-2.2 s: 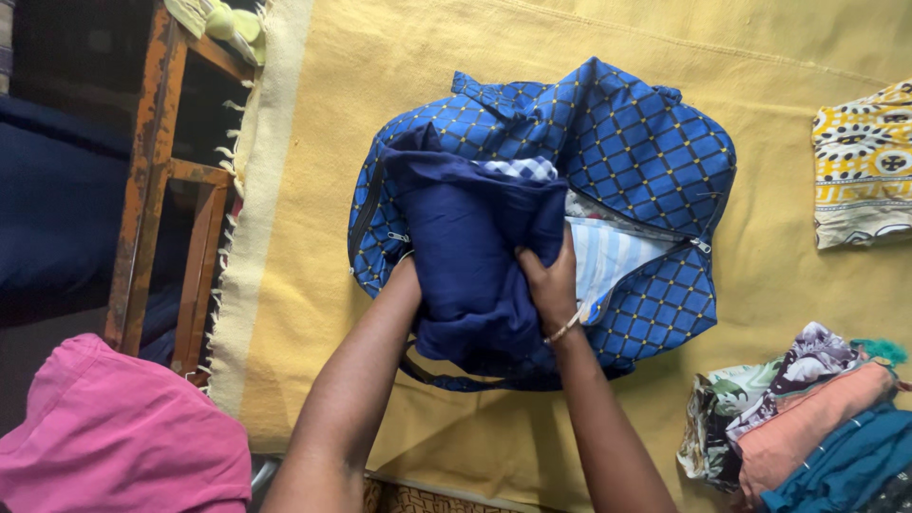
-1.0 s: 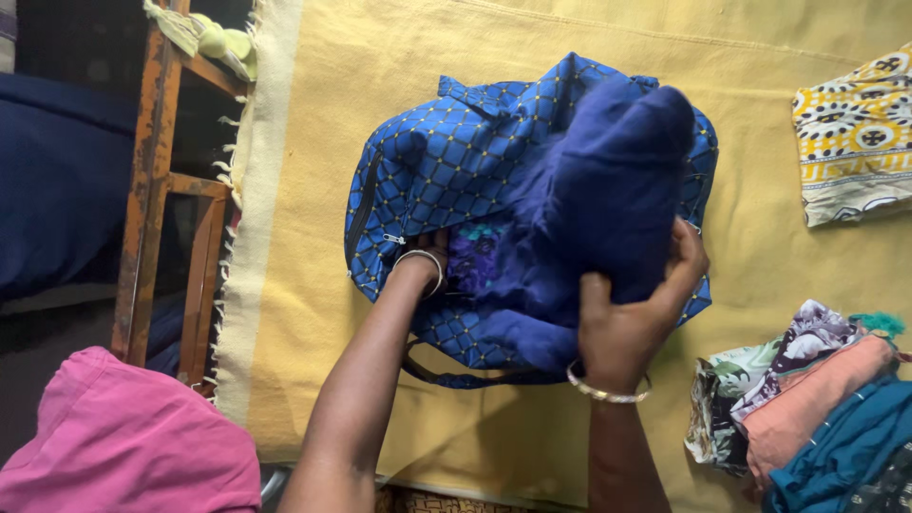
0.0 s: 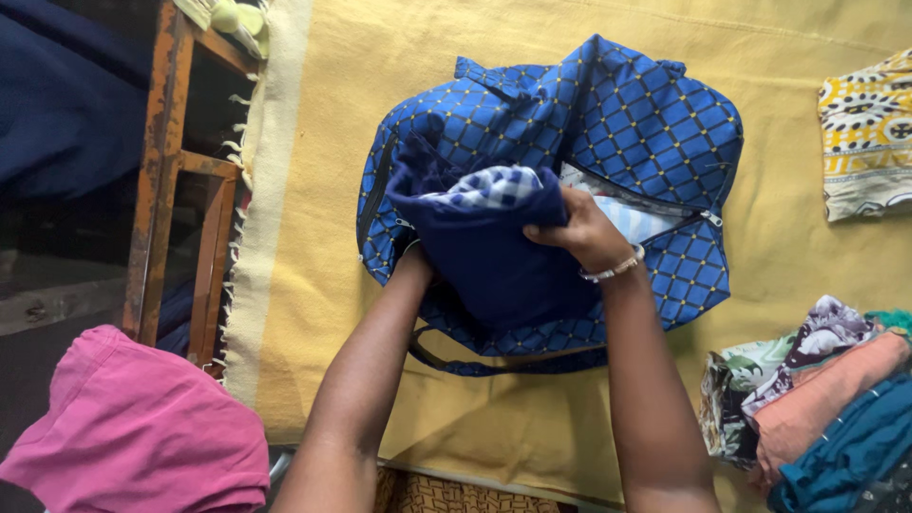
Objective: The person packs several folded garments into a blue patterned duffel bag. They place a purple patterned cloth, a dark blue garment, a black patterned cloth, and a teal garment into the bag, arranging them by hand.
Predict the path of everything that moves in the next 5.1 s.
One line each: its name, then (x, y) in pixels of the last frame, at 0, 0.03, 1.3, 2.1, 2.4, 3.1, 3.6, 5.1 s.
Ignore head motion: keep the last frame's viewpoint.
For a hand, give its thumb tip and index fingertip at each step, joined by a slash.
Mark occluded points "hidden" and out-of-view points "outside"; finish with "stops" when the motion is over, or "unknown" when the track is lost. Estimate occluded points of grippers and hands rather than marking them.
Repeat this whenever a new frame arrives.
navy blue folded garment: (492, 242) (488, 240) (499, 244) (470, 224) (482, 202) (475, 201) (450, 198) (454, 220)
blue patterned duffel bag: (553, 200) (553, 200) (550, 188) (542, 186) (538, 192) (527, 191) (525, 192) (506, 197)
left hand: (464, 214)/(464, 191) (464, 214)/(464, 191) (471, 124)/(463, 102) (450, 172)/(447, 170) (471, 156)/(467, 152) (431, 233)/(431, 216) (477, 271)/(479, 264) (468, 304)/(467, 310)
right hand: (518, 227)/(511, 190) (514, 221)/(507, 186) (525, 225)/(527, 196) (472, 186)/(492, 143) (440, 191)/(447, 153) (436, 174)/(449, 161) (448, 163)/(463, 151) (441, 202)/(445, 176)

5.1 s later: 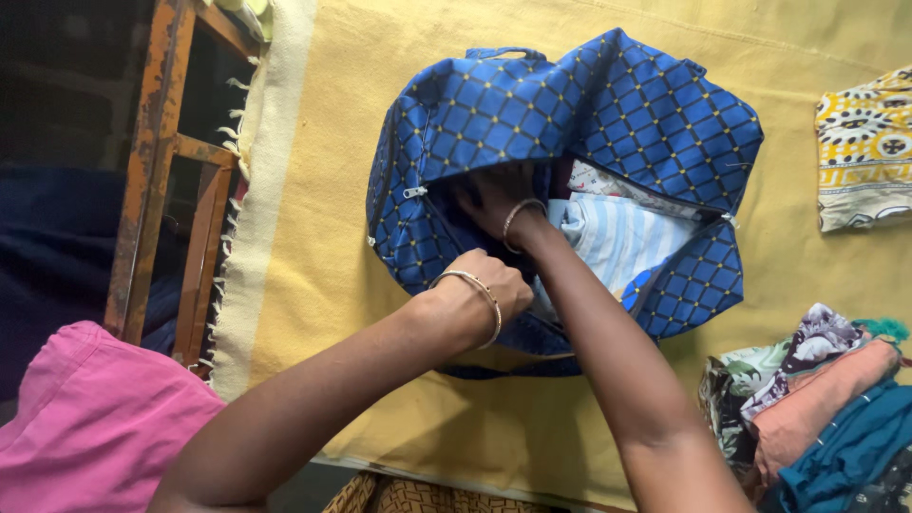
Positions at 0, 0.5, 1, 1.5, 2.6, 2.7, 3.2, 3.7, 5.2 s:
navy blue folded garment: (470, 217) (499, 206) (488, 183) (488, 184) (498, 199) (499, 198) (489, 213) (492, 223) (493, 224)
left hand: (497, 306)/(495, 312) (518, 257)/(518, 237) (546, 145)/(500, 119) (494, 158)/(495, 144) (523, 165)/(505, 143) (525, 165)/(505, 143) (509, 185)/(480, 185) (532, 193)/(516, 160) (530, 186)/(513, 157)
right hand: (458, 197)/(463, 171) (441, 238)/(430, 211) (499, 207)/(513, 168) (501, 174)/(515, 140) (486, 215)/(514, 173) (487, 214)/(514, 172) (481, 235)/(523, 194) (480, 239)/(529, 198) (530, 246)/(545, 207)

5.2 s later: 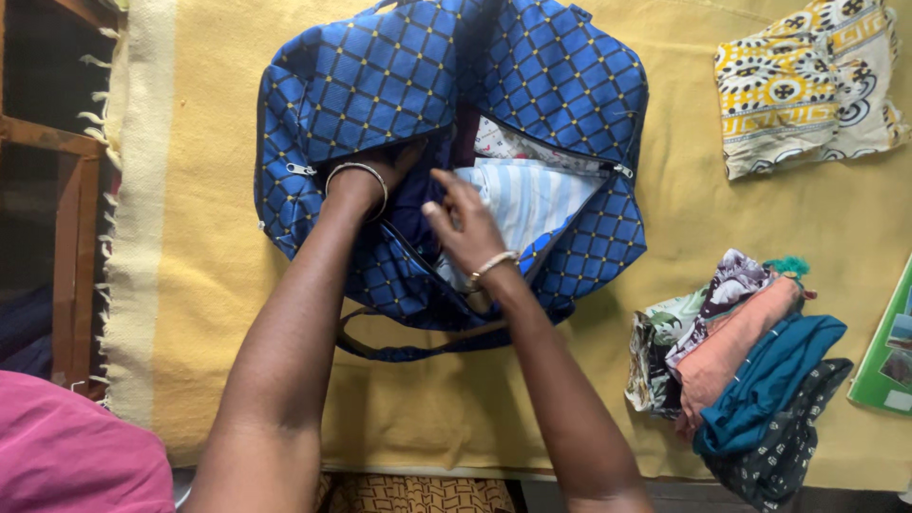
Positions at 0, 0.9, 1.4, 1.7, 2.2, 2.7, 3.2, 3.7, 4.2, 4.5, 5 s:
navy blue folded garment: (409, 197) (390, 168) stops
black cloth with white motifs: (787, 442) (787, 442) (787, 442) (787, 442) (819, 429) (812, 367) (797, 239) (775, 230) (804, 232) (746, 188) (512, 195)
stack of teal, peach and floral clothes: (734, 349) (734, 349) (734, 349) (734, 349) (761, 345) (748, 308) (707, 206) (693, 194) (700, 215) (732, 226) (732, 226)
left hand: (425, 146)/(409, 118) (505, 223)/(526, 179) (533, 257)/(541, 182) (647, 266)/(664, 242) (735, 337)/(718, 291) (736, 292)/(714, 288) (746, 235)/(705, 201) (682, 231)/(661, 205) (691, 265)/(675, 245) (591, 200)/(627, 203) (439, 192)/(495, 173)
right hand: (428, 208)/(442, 167) (526, 210)/(541, 167) (553, 211)/(567, 175) (822, 267)/(817, 258) (830, 445)/(839, 432) (810, 390)/(798, 377) (818, 247)/(830, 258) (719, 301)/(787, 246) (821, 256)/(828, 241) (747, 245)/(755, 223) (592, 268)/(584, 236)

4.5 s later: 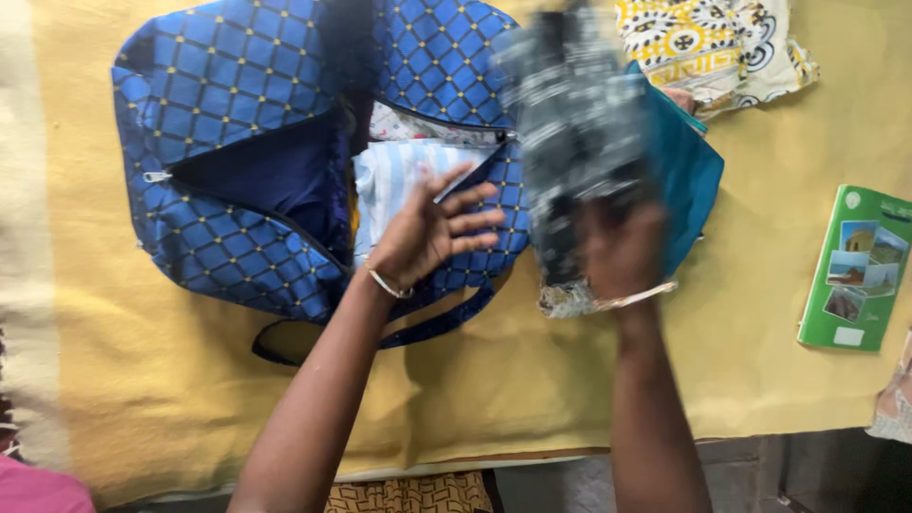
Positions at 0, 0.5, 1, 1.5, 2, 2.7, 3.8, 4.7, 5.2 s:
black cloth with white motifs: (573, 135) (313, 175) (348, 176) (355, 168) (443, 113) (313, 148) (327, 161) (328, 173) (338, 166)
left hand: (427, 171)/(477, 170) (245, 182)/(306, 153) (244, 178)/(271, 160) (278, 186)/(295, 153) (322, 192)/(287, 122) (161, 165)/(108, 102) (384, 183)/(386, 144) (374, 196)/(376, 133) (385, 203)/(394, 166)
right hand: (588, 199)/(596, 173) (422, 245)/(397, 211) (315, 248)/(313, 179) (291, 231)/(297, 161) (596, 104)/(619, 13) (543, 149)/(548, 124) (406, 175)/(428, 116) (503, 141)/(510, 123) (408, 194)/(400, 119)

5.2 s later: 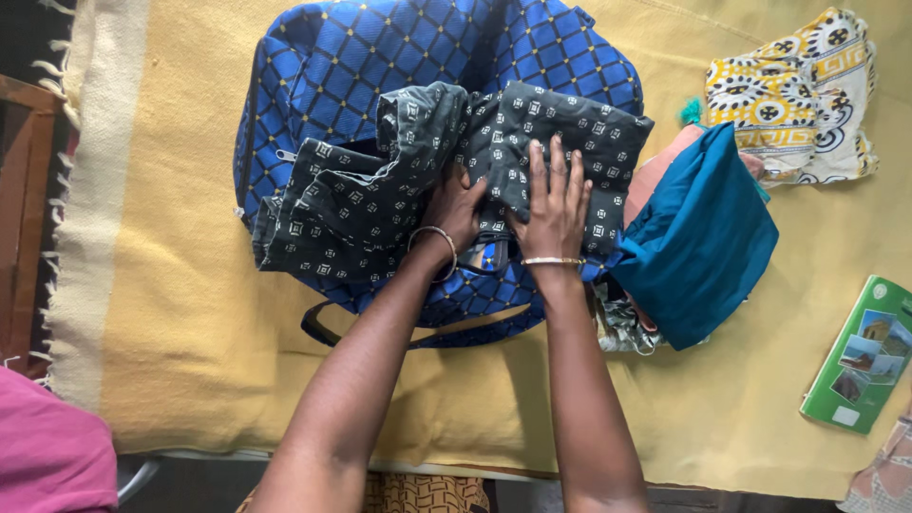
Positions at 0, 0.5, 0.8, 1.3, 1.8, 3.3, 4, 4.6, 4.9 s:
black cloth with white motifs: (453, 171) (450, 170) (459, 176) (469, 176) (518, 181) (441, 157) (572, 156) (485, 210) (482, 214)
left hand: (472, 210)/(490, 177) (471, 211)/(496, 148) (478, 205)/(478, 140) (460, 210)/(479, 143) (542, 214)/(569, 178) (370, 154)/(392, 153) (358, 128)/(387, 121) (430, 192)/(450, 194) (422, 184)/(453, 193)
right hand: (513, 211)/(533, 141) (595, 182)/(617, 140) (523, 237)/(519, 171) (599, 181)/(619, 177) (696, 200)/(715, 197) (498, 195)/(500, 177) (616, 207)/(668, 124) (566, 162)/(567, 149) (582, 171)/(579, 162)

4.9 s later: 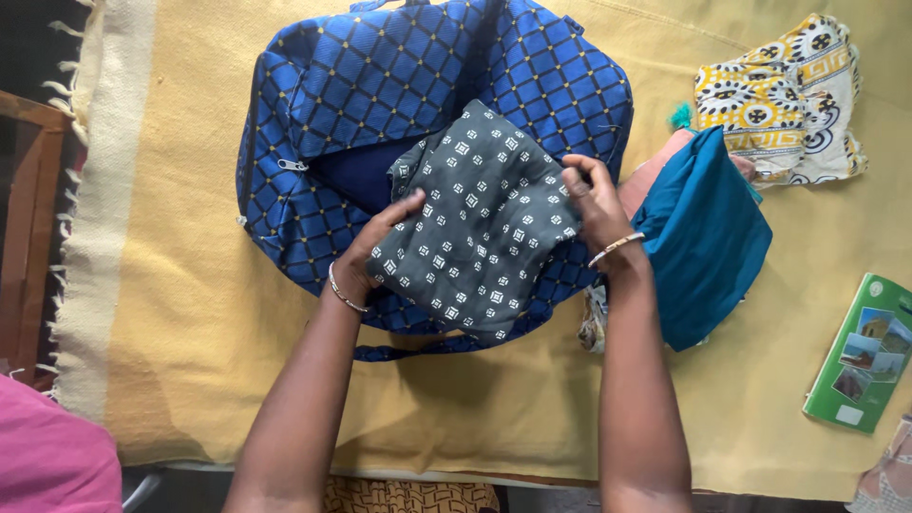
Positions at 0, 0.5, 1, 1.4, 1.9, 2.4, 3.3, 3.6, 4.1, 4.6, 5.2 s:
black cloth with white motifs: (475, 218) (485, 210) (490, 186) (486, 181) (471, 197) (489, 206) (447, 162) (441, 162) (523, 216) (524, 185) (527, 184)
left hand: (415, 189)/(446, 198) (404, 184)/(445, 194) (396, 185)/(443, 194) (397, 218)/(442, 207) (422, 213)/(441, 209) (409, 209)/(433, 203) (410, 189)/(410, 136) (406, 195)/(413, 147) (480, 212)/(495, 188) (441, 169)/(484, 178) (487, 187)/(504, 190)
right hand: (572, 174)/(570, 166) (427, 285)/(428, 227) (469, 225)/(462, 179) (445, 247)/(436, 191) (544, 182)/(551, 156) (604, 202)/(573, 191) (552, 221)/(537, 197) (570, 271)/(565, 254) (608, 283)/(592, 274) (573, 281)/(582, 215) (528, 278)/(558, 201)

